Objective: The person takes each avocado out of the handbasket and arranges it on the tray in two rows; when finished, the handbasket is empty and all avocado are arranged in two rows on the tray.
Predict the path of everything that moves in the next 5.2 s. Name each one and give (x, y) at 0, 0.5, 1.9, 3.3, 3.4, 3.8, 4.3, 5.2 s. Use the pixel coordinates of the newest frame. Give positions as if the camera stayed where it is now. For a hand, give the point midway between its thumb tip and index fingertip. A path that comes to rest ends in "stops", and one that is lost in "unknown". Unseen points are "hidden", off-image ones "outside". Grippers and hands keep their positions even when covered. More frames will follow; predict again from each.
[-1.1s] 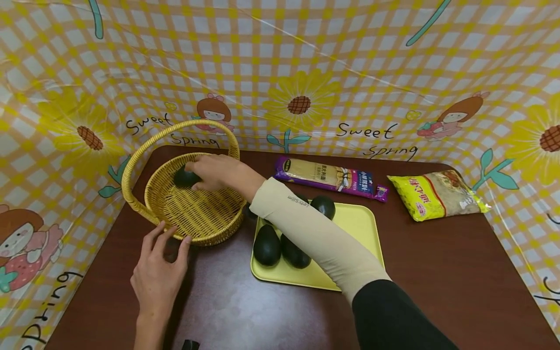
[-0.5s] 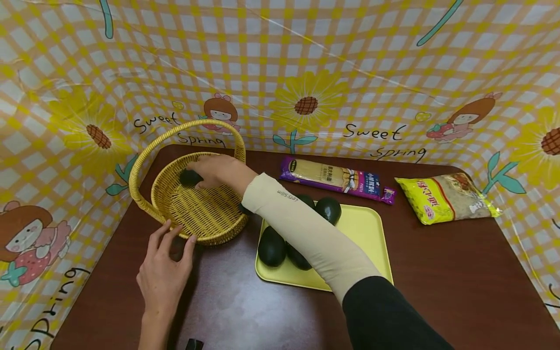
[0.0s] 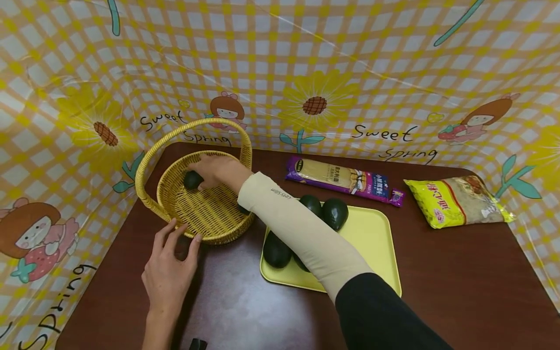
dark green avocado: (193, 180) (196, 182) (205, 184) (223, 189) (225, 190) (240, 194) (253, 201) (277, 216)
right hand: (209, 178) (208, 186) (216, 186) (232, 192) (233, 194) (248, 198) (261, 202) (283, 215)

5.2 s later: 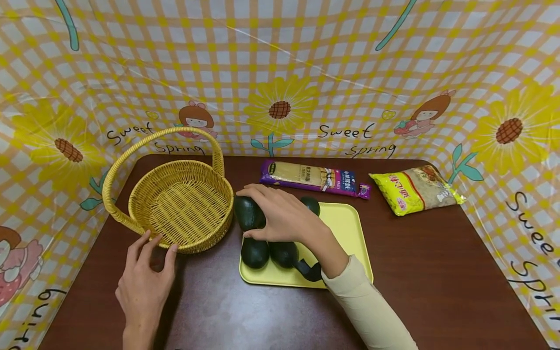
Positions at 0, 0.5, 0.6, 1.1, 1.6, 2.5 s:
dark green avocado: (249, 215) (261, 218) (263, 220) (278, 223) (292, 226) (309, 240)
right hand: (256, 214) (269, 219) (272, 220) (286, 223) (301, 227) (317, 240)

